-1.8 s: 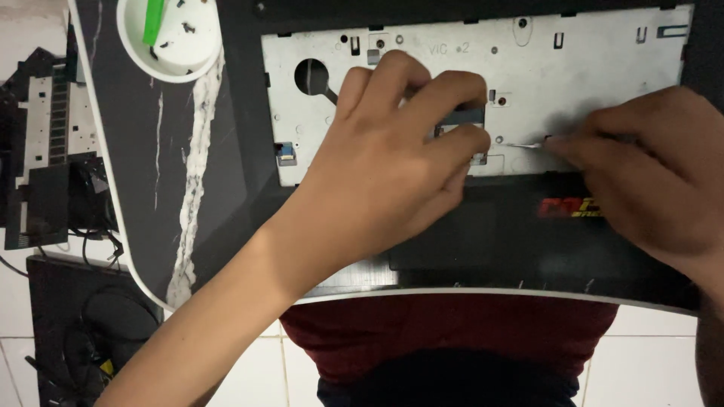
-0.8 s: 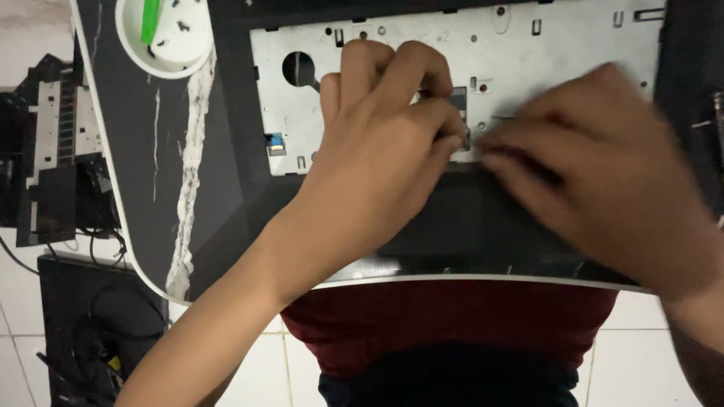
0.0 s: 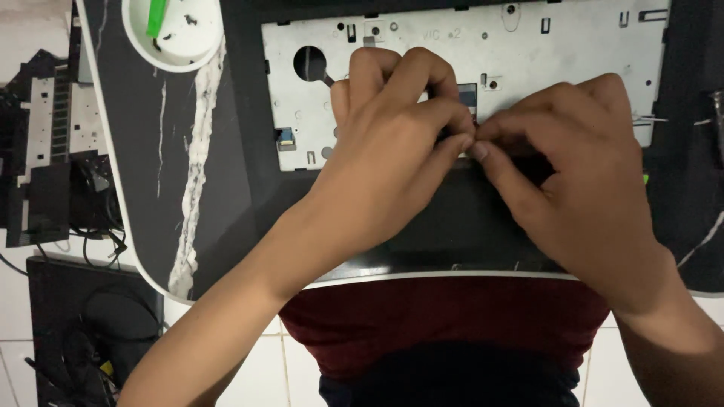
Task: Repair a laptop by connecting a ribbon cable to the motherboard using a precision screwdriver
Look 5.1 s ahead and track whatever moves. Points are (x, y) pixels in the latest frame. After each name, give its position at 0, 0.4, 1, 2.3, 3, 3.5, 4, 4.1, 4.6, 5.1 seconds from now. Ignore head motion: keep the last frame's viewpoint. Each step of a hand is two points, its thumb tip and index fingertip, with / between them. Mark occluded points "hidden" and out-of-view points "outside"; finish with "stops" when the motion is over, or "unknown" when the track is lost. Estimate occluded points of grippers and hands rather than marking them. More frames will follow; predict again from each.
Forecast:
left hand: (461, 139)/(456, 149) (465, 139)/(460, 155) (462, 135)/(454, 148) (468, 145)/(465, 140) (445, 154)/(458, 139) (443, 157)/(452, 132) (435, 144)/(448, 129) (439, 146)/(446, 132) (444, 151)/(445, 131) (429, 129)/(431, 137)
right hand: (482, 151)/(483, 138) (479, 151)/(475, 144) (484, 152)/(482, 148) (500, 183)/(489, 173) (500, 172)/(485, 157) (503, 174)/(484, 160) (504, 174)/(480, 156) (504, 176)/(481, 158) (505, 182)/(483, 164) (499, 190)/(487, 167)

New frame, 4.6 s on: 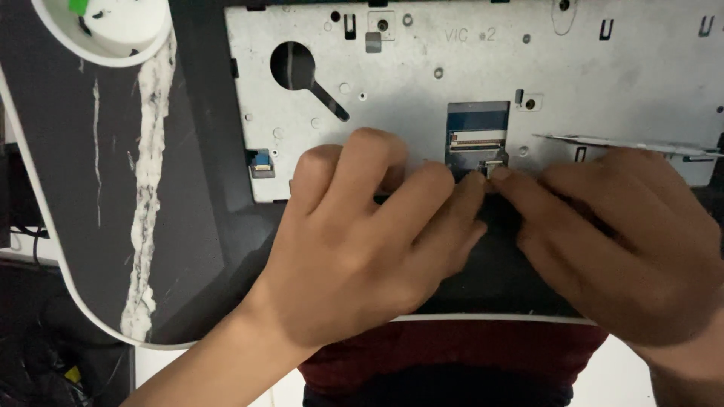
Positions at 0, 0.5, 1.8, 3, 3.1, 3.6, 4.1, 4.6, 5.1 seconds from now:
thin silver precision tool: (620, 144) (620, 144) (620, 144) (568, 179) (563, 185) (547, 187) (539, 192) (537, 189) (533, 188)
small white ribbon cable: (493, 170) hidden (492, 177) (487, 180) (485, 178) (483, 177) stops
left hand: (472, 189)/(477, 167) (456, 162)/(456, 172) (475, 184)/(466, 187) (478, 216)/(487, 184) (477, 219)/(488, 183) (480, 216)/(483, 182) (479, 222)/(481, 186) (482, 221)/(484, 181) (471, 208)/(474, 171)
right hand: (532, 213)/(510, 191) (526, 224)/(515, 198) (530, 221)/(509, 196) (604, 193)/(597, 178) (596, 194)/(594, 184) (564, 225)/(573, 191) (579, 219)/(566, 197) (575, 213)/(561, 192) (568, 208)/(559, 195)

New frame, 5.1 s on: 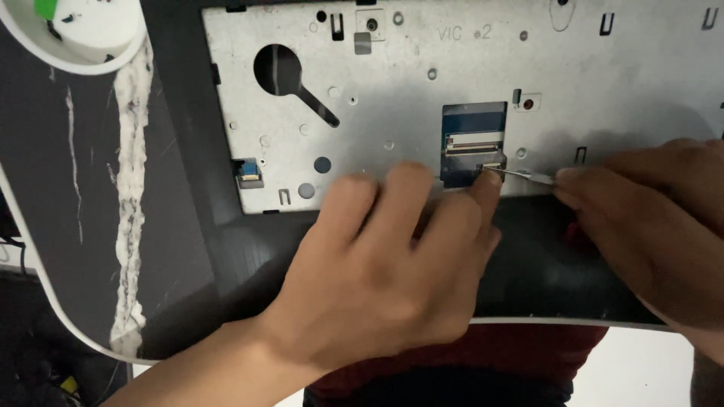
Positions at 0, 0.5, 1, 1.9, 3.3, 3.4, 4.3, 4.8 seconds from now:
thin silver precision tool: (545, 179) (553, 182) (551, 184) (558, 185) (551, 191) (551, 189) (545, 204) (586, 199)
small white ribbon cable: (492, 170) (500, 177) (496, 174) (497, 178) (496, 175) (497, 173) (498, 179) (502, 181)
left hand: (483, 202)/(487, 161) (495, 224)/(503, 178) (492, 219)/(493, 167) (489, 221)/(491, 177) (492, 210)/(496, 172) (492, 213)/(496, 172) (499, 220)/(486, 176) (486, 219)/(503, 166)
right hand: (579, 199)/(571, 185) (564, 215)/(574, 189) (558, 215)/(569, 194) (578, 201)/(583, 183) (584, 217)/(579, 198) (581, 222)/(570, 204) (577, 227)/(579, 209) (617, 222)/(628, 200)

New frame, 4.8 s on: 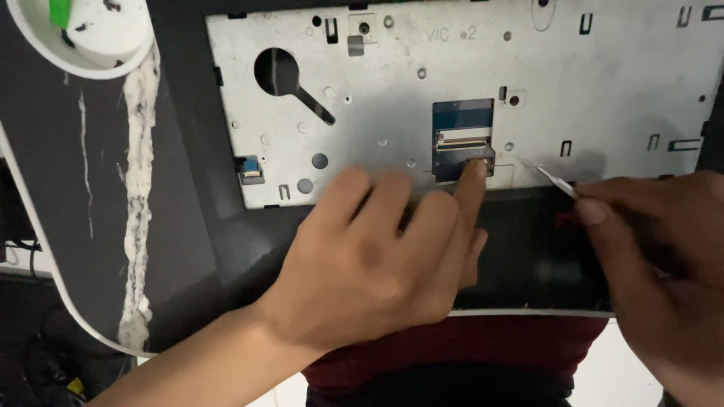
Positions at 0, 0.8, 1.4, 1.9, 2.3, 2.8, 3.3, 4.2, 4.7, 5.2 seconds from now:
thin silver precision tool: (565, 188) (719, 154) (716, 178) (646, 197) (539, 145) (528, 150) (529, 157) (534, 167) (527, 171) (545, 178)
left hand: (469, 207)/(481, 156) (456, 218)/(470, 175) (488, 238)/(501, 170) (490, 207)/(498, 163) (455, 196)/(493, 165) (435, 194)/(481, 165) (435, 208)/(472, 181) (450, 202)/(492, 131) (464, 236)/(492, 186) (468, 243)/(486, 181)
right hand: (599, 212)/(608, 190) outside outside (679, 227)/(688, 197) (590, 173)/(566, 150) (585, 164)/(567, 154) (583, 177)/(556, 163) (577, 191)/(560, 173) (578, 195)/(551, 175) (602, 195)/(569, 176)

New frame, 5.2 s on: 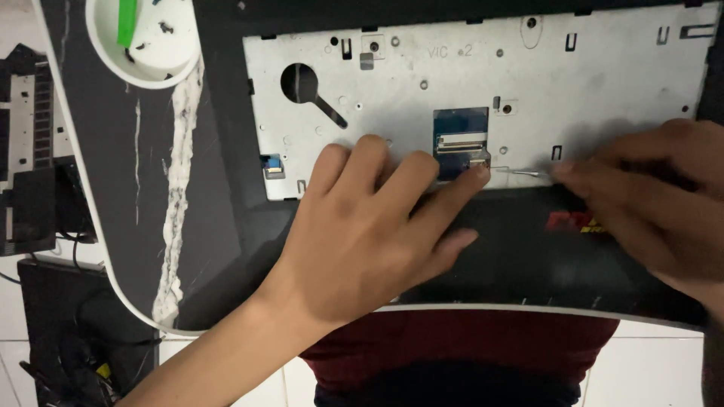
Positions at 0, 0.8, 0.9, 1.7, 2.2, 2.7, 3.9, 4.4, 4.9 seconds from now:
thin silver precision tool: (541, 174) (543, 180) (542, 180) (533, 179) (530, 184) (532, 181) (514, 189) stops
left hand: (464, 226)/(478, 166) (459, 218)/(478, 172) (457, 219)/(477, 163) (466, 236)/(479, 183) (468, 233)/(467, 168) (438, 206)/(471, 173) (462, 223)/(478, 169) (447, 222)/(477, 179) (443, 220)/(471, 173)
right hand: (596, 190)/(563, 170) (592, 196)/(563, 178) (587, 195)/(560, 177) (591, 199)/(551, 185) (577, 218)/(551, 190) (602, 201)/(556, 186) (568, 219)/(538, 197) (576, 207)/(538, 187) (569, 220)/(543, 197)

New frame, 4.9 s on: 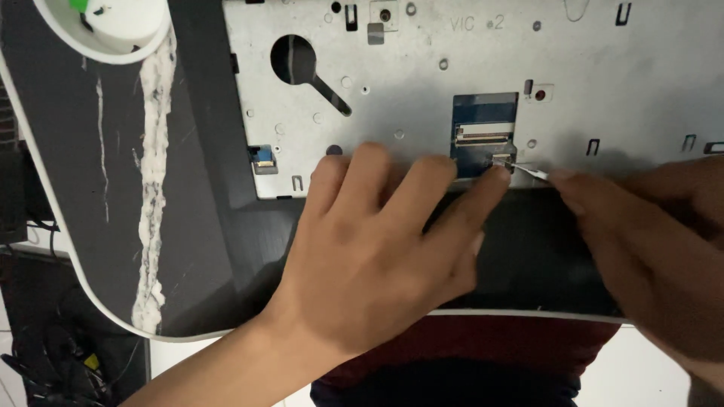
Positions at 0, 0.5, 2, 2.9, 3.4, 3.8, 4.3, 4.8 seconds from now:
thin silver precision tool: (541, 174) (531, 185) (525, 183) (544, 179) (547, 183) (530, 156) (522, 155) (664, 140)
left hand: (460, 217)/(498, 165) (473, 218)/(498, 157) (474, 223)/(485, 155) (483, 232)/(489, 145) (473, 231)/(492, 143) (475, 241)/(489, 141) (477, 236)/(492, 138) (491, 234)/(532, 132)
right hand: (596, 212)/(569, 186) (576, 220)/(567, 185) (569, 216)/(552, 180) (592, 214)/(571, 177) (598, 214)/(572, 182) (589, 194)/(550, 156) (579, 204)/(546, 167) (707, 174)/(697, 138)

